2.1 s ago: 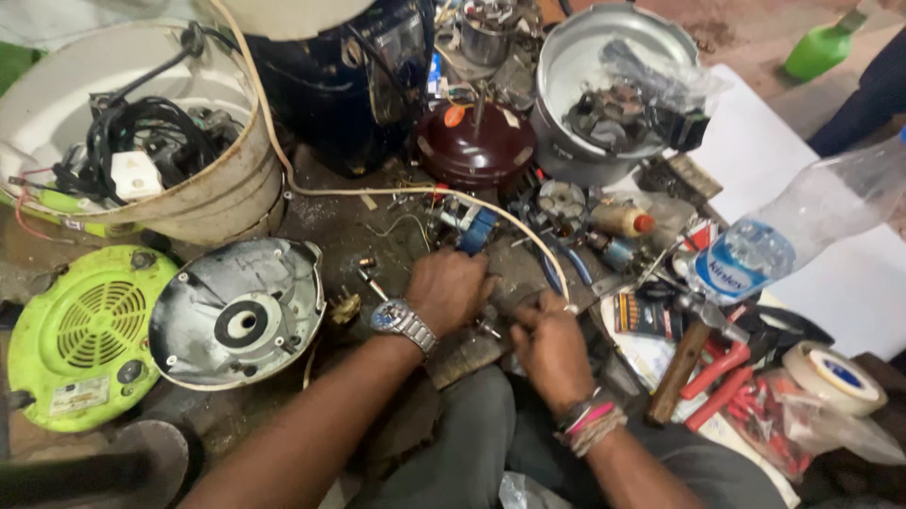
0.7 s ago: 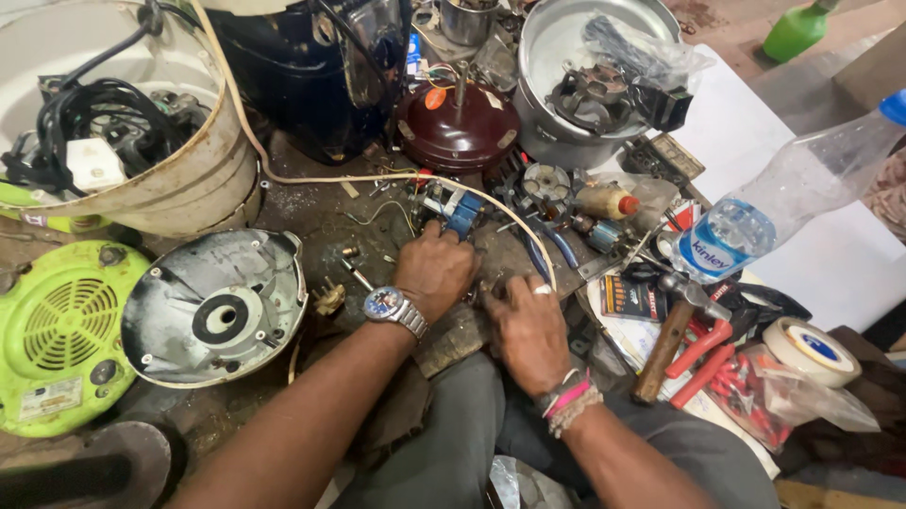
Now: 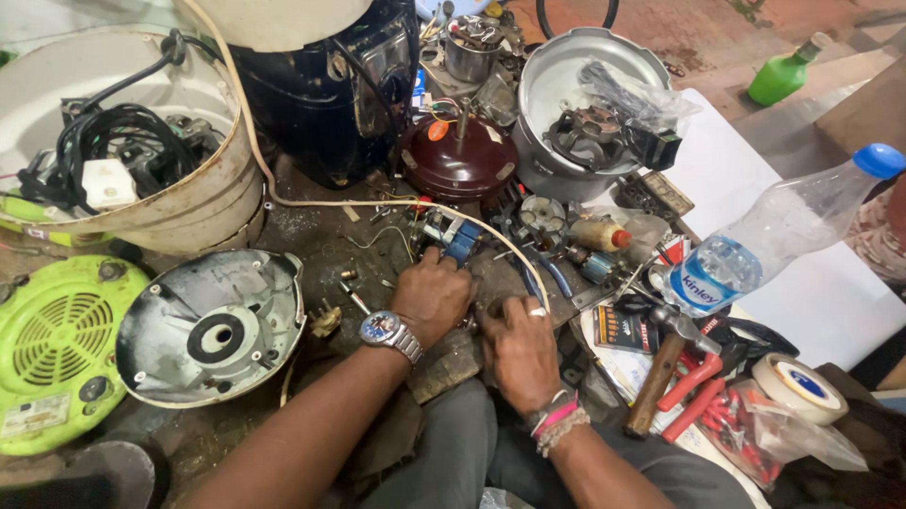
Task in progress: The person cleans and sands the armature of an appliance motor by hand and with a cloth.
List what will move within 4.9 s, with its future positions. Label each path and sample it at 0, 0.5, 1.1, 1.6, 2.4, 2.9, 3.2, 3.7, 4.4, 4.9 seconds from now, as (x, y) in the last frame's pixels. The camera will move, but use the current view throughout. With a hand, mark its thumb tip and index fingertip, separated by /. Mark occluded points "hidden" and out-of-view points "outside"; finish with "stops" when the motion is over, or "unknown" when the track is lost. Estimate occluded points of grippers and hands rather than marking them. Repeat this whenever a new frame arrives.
small reddish-brown sandpaper piece: (490, 311) (487, 317) (493, 324) (532, 311) (488, 323) (489, 318) (488, 323) (488, 320) (542, 302) (524, 311)
left hand: (471, 287)/(454, 290) (466, 287)/(453, 289) (471, 288)/(456, 292) (466, 292)/(453, 294) (467, 299)/(453, 299) (469, 297)/(450, 304) (470, 300)/(453, 303) (469, 302)/(452, 304) (470, 299)/(453, 304) (430, 335)/(448, 314)
right hand: (486, 341)/(481, 315) (483, 350)/(479, 317) (500, 358)/(489, 323) (548, 299)/(533, 289) (488, 349)/(481, 325) (498, 350)/(483, 320) (493, 352)/(480, 321) (490, 351)/(481, 319) (546, 305)/(542, 291) (522, 318)/(516, 298)

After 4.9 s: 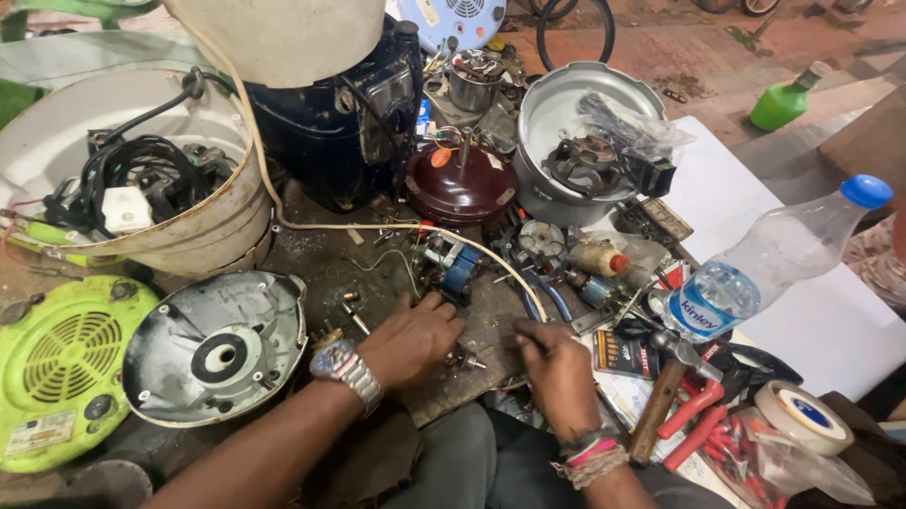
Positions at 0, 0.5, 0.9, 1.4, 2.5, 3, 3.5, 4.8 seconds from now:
small reddish-brown sandpaper piece: (525, 334) (491, 343) (492, 343) (489, 337) (523, 335) (539, 325) (497, 337) (492, 344)
left hand: (432, 356)/(450, 334) (440, 367)/(457, 328) (439, 369)/(460, 324) (445, 367)/(460, 326) (444, 363)/(464, 323) (441, 348)/(462, 320) (453, 351)/(462, 324) (447, 354)/(463, 322)
right hand: (523, 340)/(518, 320) (491, 373)/(479, 346) (488, 379)/(479, 345) (492, 368)/(477, 336) (530, 359)/(517, 333) (537, 336)/(533, 320) (499, 363)/(486, 339) (492, 385)/(478, 344)

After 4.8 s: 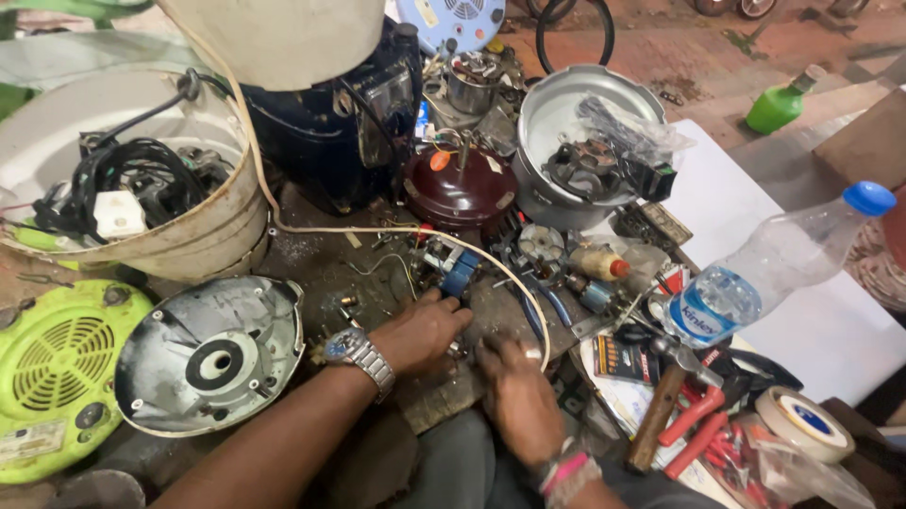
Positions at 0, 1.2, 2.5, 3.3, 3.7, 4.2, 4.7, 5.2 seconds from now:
small reddish-brown sandpaper piece: (491, 345) (524, 348) (488, 344) (485, 346) (486, 338) (542, 325) (529, 328) (527, 342)
right hand: (490, 387)/(477, 345) (537, 341)/(524, 332) (488, 372)/(476, 347) (487, 381)/(473, 344) (494, 373)/(477, 338) (559, 324)/(561, 306) (543, 333)/(546, 313) (546, 325)/(539, 320)

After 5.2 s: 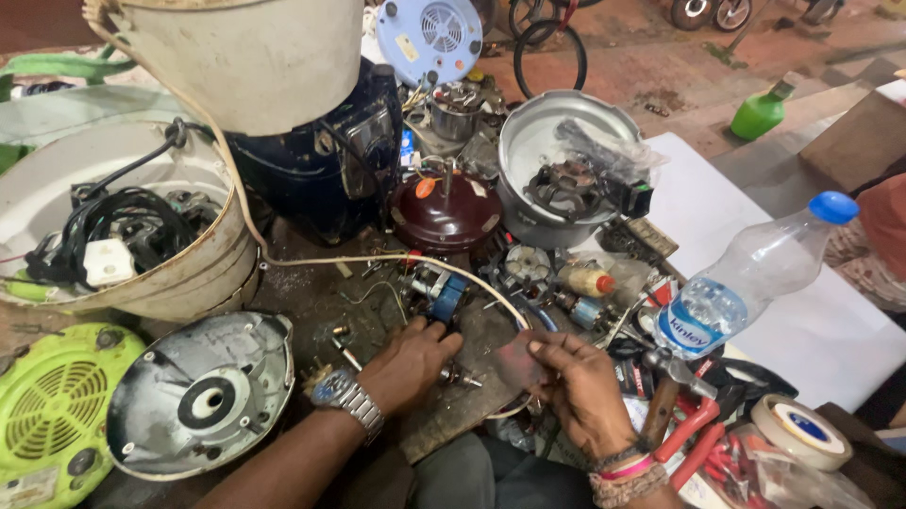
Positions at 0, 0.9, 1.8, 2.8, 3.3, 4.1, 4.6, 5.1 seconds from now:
small reddish-brown sandpaper piece: (520, 362) (512, 361) (499, 364) (480, 371) stops
left hand: (429, 371)/(452, 348) (436, 389)/(455, 347) (432, 395)/(455, 349) (433, 387)/(454, 348) (433, 390)/(454, 349) (433, 388)/(454, 350) (439, 378)/(448, 354) (447, 376)/(451, 350)
right hand: (537, 343)/(530, 338) (491, 371)/(494, 358) (491, 376)/(487, 368) (491, 390)/(477, 377) (489, 387)/(472, 371) (485, 401)/(470, 380) (492, 387)/(475, 366) (498, 393)/(478, 374)

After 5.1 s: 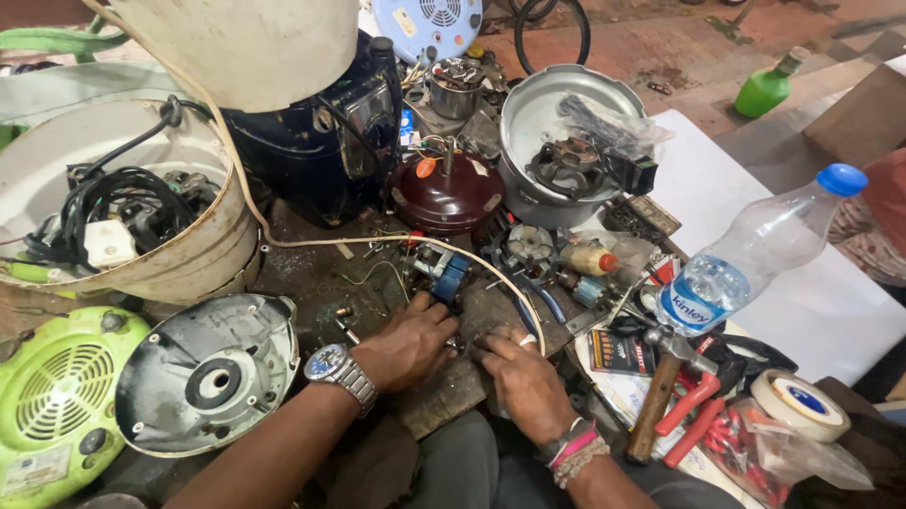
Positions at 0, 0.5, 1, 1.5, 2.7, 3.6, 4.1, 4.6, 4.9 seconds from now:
left hand: (450, 355)/(454, 330) (438, 350)/(451, 333) (446, 363)/(451, 330) (447, 366)/(451, 333) (450, 363)/(453, 333) (448, 369)/(455, 335) (447, 369)/(454, 333) (453, 371)/(448, 343) (446, 379)/(451, 337)

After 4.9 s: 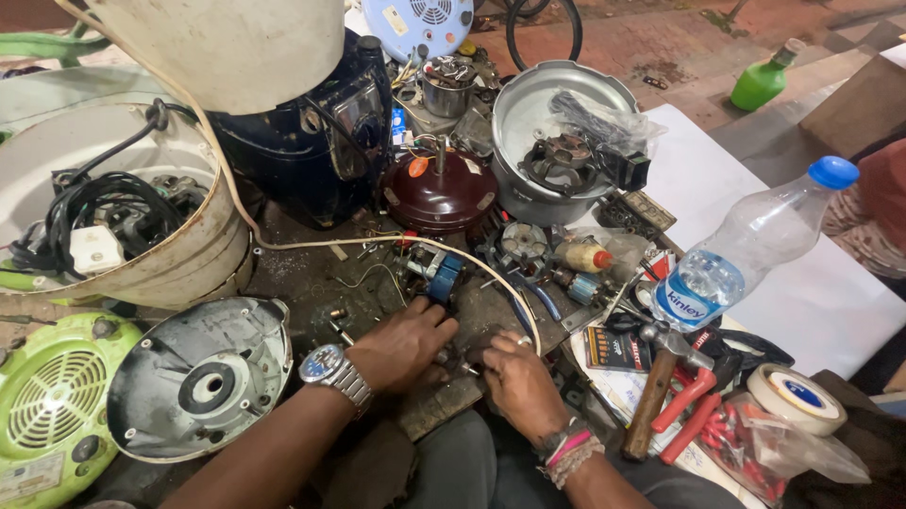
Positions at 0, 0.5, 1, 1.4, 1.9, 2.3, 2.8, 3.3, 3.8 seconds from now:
small reddish-brown sandpaper piece: (477, 351) (480, 354) (477, 351) (476, 354) (480, 347) (476, 351) (474, 353) (476, 352) (504, 331)
left hand: (441, 378)/(445, 336) (442, 376)/(452, 333) (442, 378)/(449, 333) (443, 376)/(450, 332) (454, 365)/(440, 337) (429, 359)/(446, 335) (435, 348)/(449, 334) (430, 354)/(450, 333) (414, 358)/(437, 333)
right hand: (487, 374)/(484, 365) (493, 377)/(483, 367) (492, 372)/(476, 364) (496, 380)/(478, 369) (491, 366)/(487, 356) (487, 369)/(479, 355) (488, 380)/(478, 368) (484, 373)/(478, 361) (507, 343)/(495, 323)

